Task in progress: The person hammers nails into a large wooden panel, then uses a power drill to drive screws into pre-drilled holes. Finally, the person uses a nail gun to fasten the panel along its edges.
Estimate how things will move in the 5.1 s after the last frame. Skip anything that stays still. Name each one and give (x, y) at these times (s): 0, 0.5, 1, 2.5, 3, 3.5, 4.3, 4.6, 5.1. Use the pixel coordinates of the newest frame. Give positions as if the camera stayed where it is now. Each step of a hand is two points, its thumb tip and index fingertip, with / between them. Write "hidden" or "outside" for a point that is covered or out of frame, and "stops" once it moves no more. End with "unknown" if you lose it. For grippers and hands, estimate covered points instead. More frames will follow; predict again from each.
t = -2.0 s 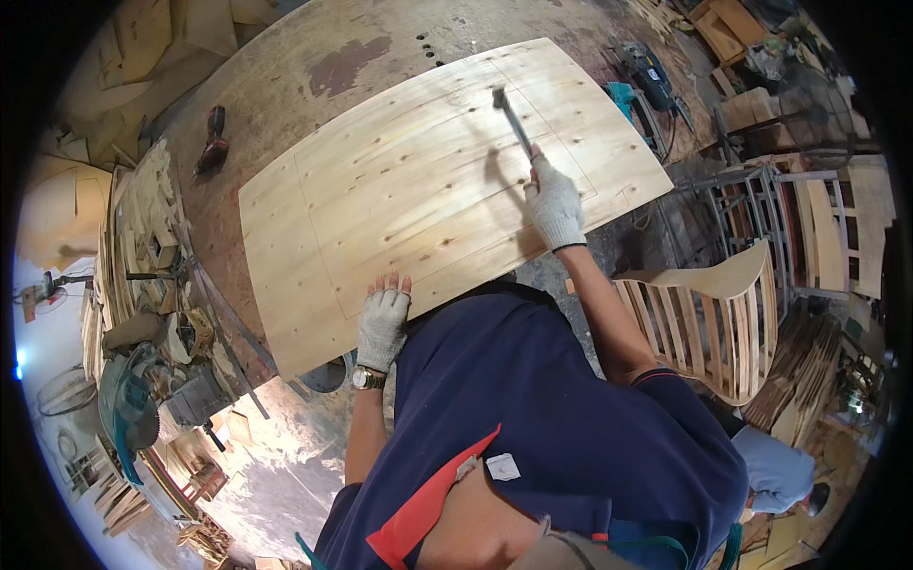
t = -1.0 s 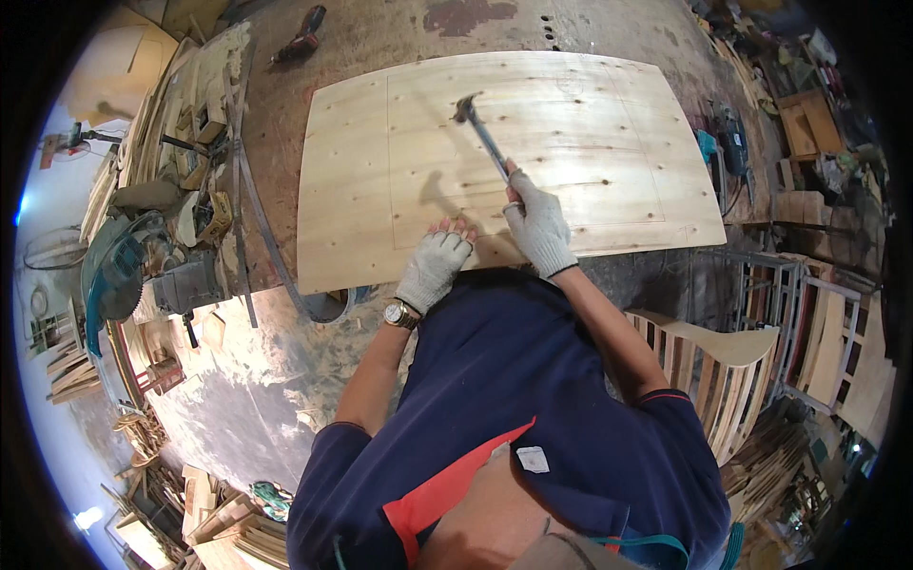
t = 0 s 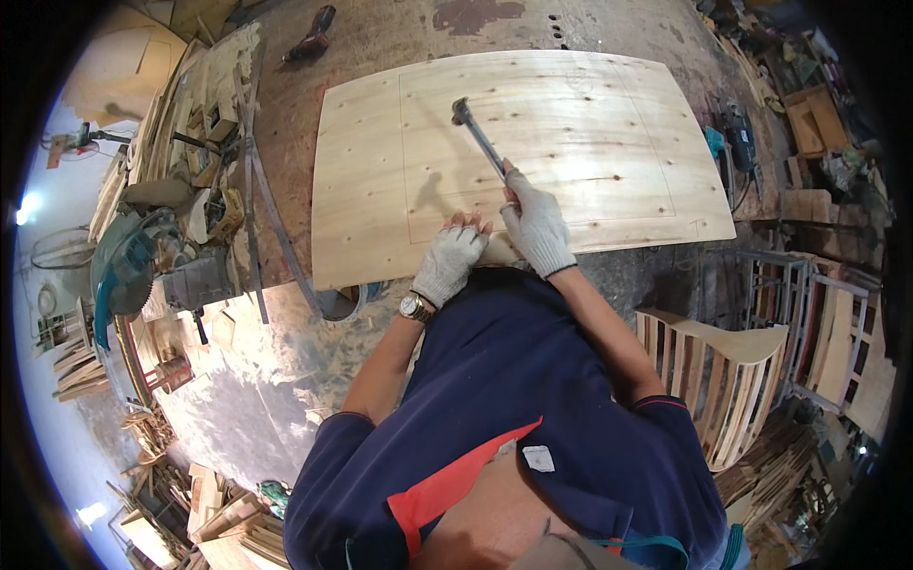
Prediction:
large plywood panel: (516, 154) (515, 153) (519, 154) outside outside outside outside stops
claw hammer: (488, 150) (511, 146) (494, 160) (472, 48) (458, 37) (450, 38) (531, 48) (583, 47) (588, 50)
left hand: (468, 252)/(487, 225) (471, 251)/(487, 225) (470, 253)/(487, 227) outside outside outside outside outside outside
right hand: (512, 202)/(508, 167) (527, 201)/(525, 166) (520, 206)/(515, 168) (470, 54)/(485, 70) (454, 39)/(469, 41) (451, 44)/(462, 38) (532, 40)/(524, 58) (585, 31)/(574, 49) (586, 42)/(567, 54)

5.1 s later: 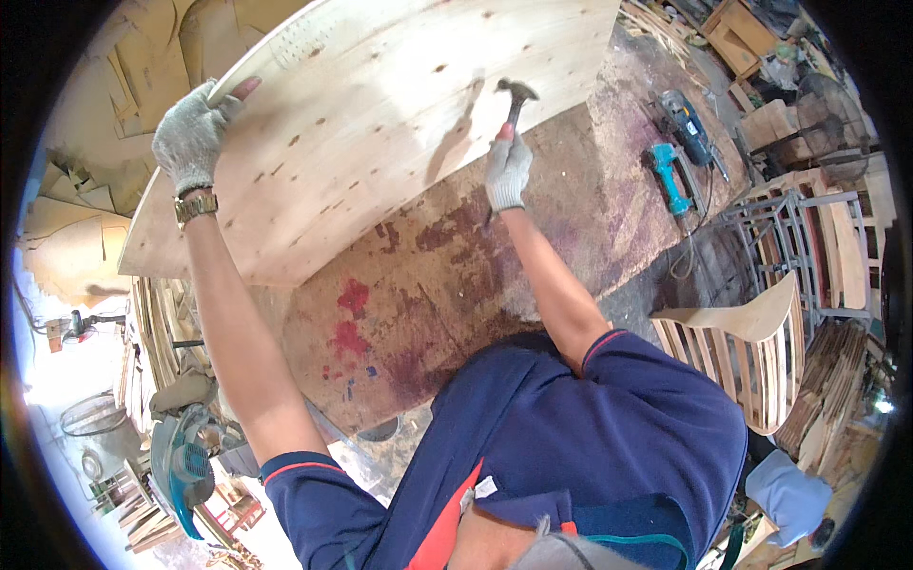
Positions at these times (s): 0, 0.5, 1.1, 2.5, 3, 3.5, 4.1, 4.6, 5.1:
large plywood panel: (378, 121) (379, 116) (485, 214) (441, 275) (409, 306) (391, 319) (394, 307) (454, 274) (493, 250)
claw hammer: (508, 133) (486, 139) (690, 229) (544, 303) (372, 321) (263, 354) stops
left hand: (242, 88)/(218, 86) (248, 92)/(216, 92) (382, 340)/(333, 325) (347, 368)/(341, 376) (355, 360)/(344, 365) (355, 362)/(345, 370) (383, 360)/(360, 368) (351, 363)/(332, 380) (352, 325)/(333, 333)
right hand: (503, 129)/(489, 146) (488, 126)/(476, 152) (725, 191)/(686, 176) (544, 312)/(550, 305) (384, 338)/(388, 329) (312, 342)/(297, 322) (333, 329)/(319, 296) (418, 286)/(426, 248) (648, 259)/(665, 257)

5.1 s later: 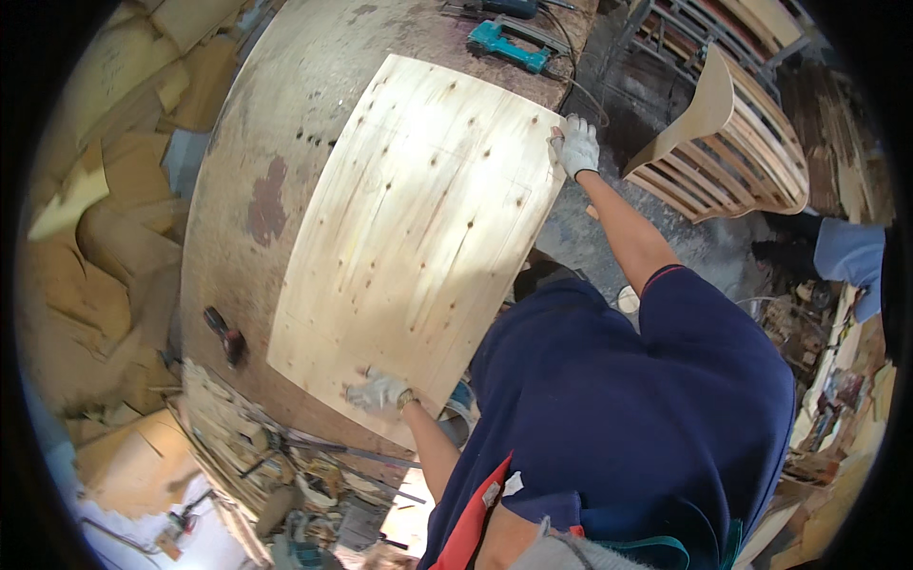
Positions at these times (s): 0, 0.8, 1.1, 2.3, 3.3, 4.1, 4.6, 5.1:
large plywood panel: (407, 228) (443, 166) (449, 150) (405, 248) (377, 290) (376, 278) (395, 271) (395, 271)
left hand: (353, 368)/(344, 385) (392, 77)/(369, 80) (387, 83)/(366, 85) (486, 250)/(447, 241) (429, 365)/(410, 369) (416, 353)/(387, 358) (522, 380)/(498, 381) (508, 337)/(495, 343)
right hand: (554, 129)/(571, 116) (558, 143)/(565, 144) (560, 144)/(565, 148) (525, 152)/(513, 125) (422, 275)/(407, 259) (437, 301)/(408, 277) (601, 236)/(604, 218) (653, 288)/(653, 281)

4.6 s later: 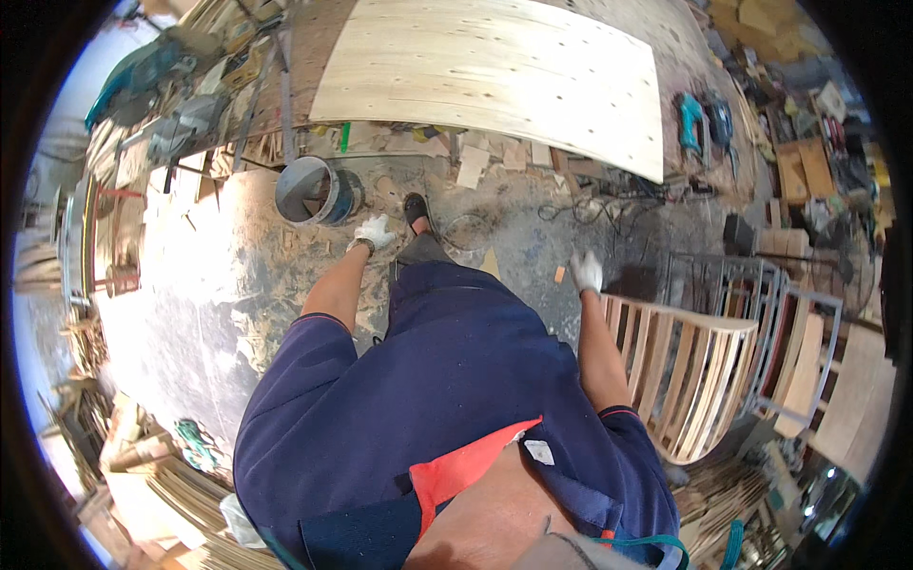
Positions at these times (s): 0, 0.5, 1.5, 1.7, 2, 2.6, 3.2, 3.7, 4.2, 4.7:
large plywood panel: (499, 68) (499, 68) (499, 68) (499, 68) (499, 68) (499, 68) (499, 68) (502, 90) (491, 91) (503, 93)
red and black cordless drill: outside outside outside outside outside outside (374, 22) (426, 91) (537, 147) (473, 137)
left hand: (397, 234)/(385, 214) (442, 197)/(427, 192) (360, 172)/(361, 183) (343, 94)/(344, 95) outside outside (365, 26)/(395, 28) (336, 81)/(320, 73) (330, 131)/(300, 134) (367, 137)/(344, 159)
right hand: (569, 254)/(582, 256) (537, 338)/(539, 340) (509, 253)/(513, 254) (510, 242)/(514, 244) (503, 245)/(506, 251) (456, 254)/(462, 264) (384, 67)/(408, 32) (427, 121)/(436, 109) (522, 174)/(530, 162) (477, 165)/(493, 161)

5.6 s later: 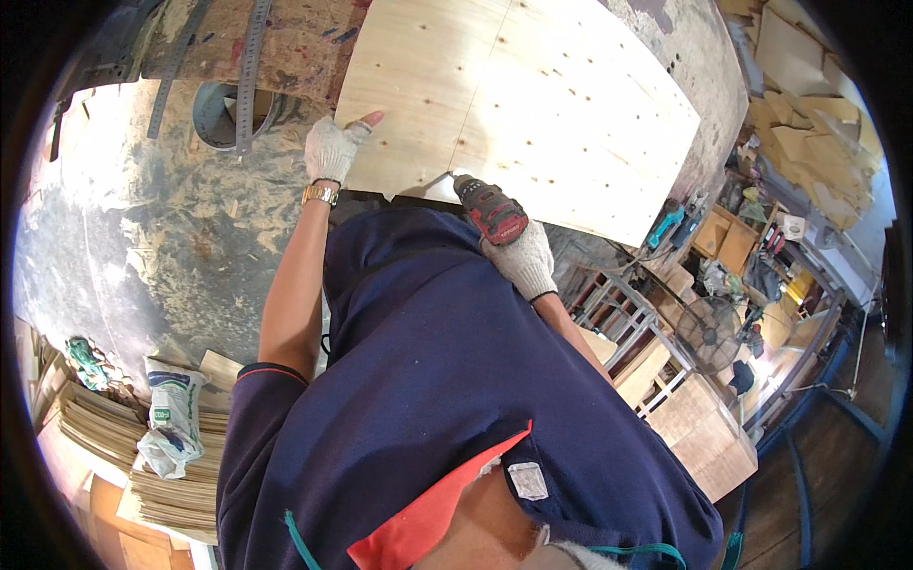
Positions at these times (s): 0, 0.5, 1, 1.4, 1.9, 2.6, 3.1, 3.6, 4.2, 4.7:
large plywood panel: (528, 107) (526, 111) (525, 111) (526, 108) (526, 106) (527, 104) (529, 101) (529, 102) (530, 102) (496, 102)
red and black cordless drill: (492, 212) (487, 212) (483, 213) (477, 210) (492, 201) (491, 201) (490, 199) (483, 195) (506, 203) (576, 295)
left hand: (381, 118)/(336, 136) (385, 119)/(338, 134) (384, 119)/(339, 134) (383, 121)/(339, 131) (385, 119)/(341, 138) (382, 118)/(339, 134) (383, 117)/(341, 133) (382, 117)/(341, 132) (380, 118)/(338, 133) (316, 97)/(303, 94)
right hand: (484, 236)/(497, 230) (481, 234)/(496, 228) (482, 233)/(496, 224) (486, 227)/(496, 219) (495, 224)/(509, 216) (492, 221)/(506, 211) (490, 216)/(505, 212) (484, 214)/(497, 206) (509, 233)/(522, 216) (547, 306)/(554, 305)

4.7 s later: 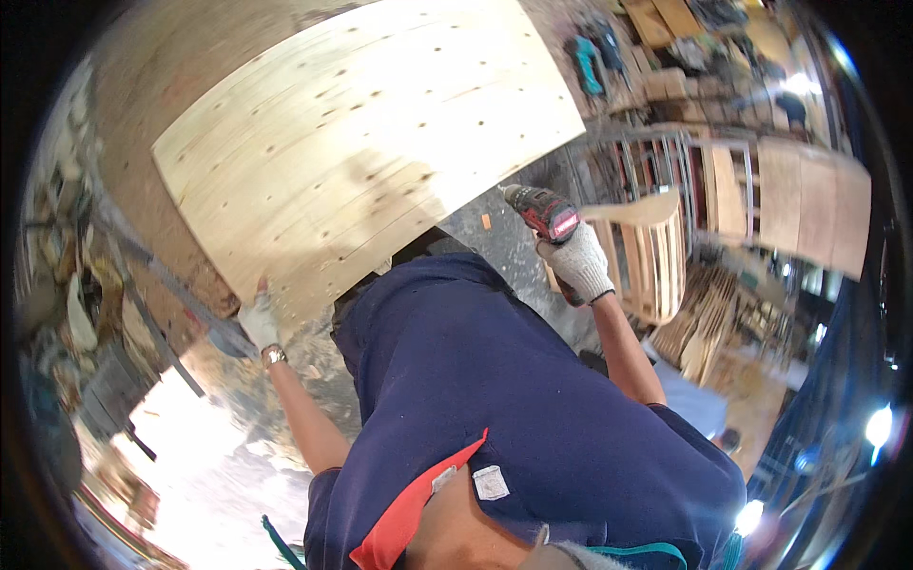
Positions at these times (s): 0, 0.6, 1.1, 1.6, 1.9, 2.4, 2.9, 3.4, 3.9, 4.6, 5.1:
large plywood panel: (368, 142) (393, 130) (397, 137) (429, 151) (420, 160) (424, 159) stops
red and black cordless drill: (545, 214) (573, 212) (580, 187) (566, 188) (564, 187) (562, 189) (564, 184) (562, 188) (556, 194) (555, 188) (554, 187)
left hand: (265, 278)/(259, 282) (322, 254)/(316, 263) (433, 202)/(424, 202) (421, 150)/(398, 160) (377, 114)/(344, 103) (379, 115)/(345, 102) unknown
right hand: (540, 242)/(551, 233) (564, 232)/(570, 230) (582, 209)/(584, 201) (574, 206)/(576, 198) (572, 205)/(572, 196) (569, 203)/(572, 198) (573, 203)/(571, 189) (574, 203)/(574, 195) (567, 206)/(565, 193) (567, 199)/(569, 190) (564, 195)/(566, 188)

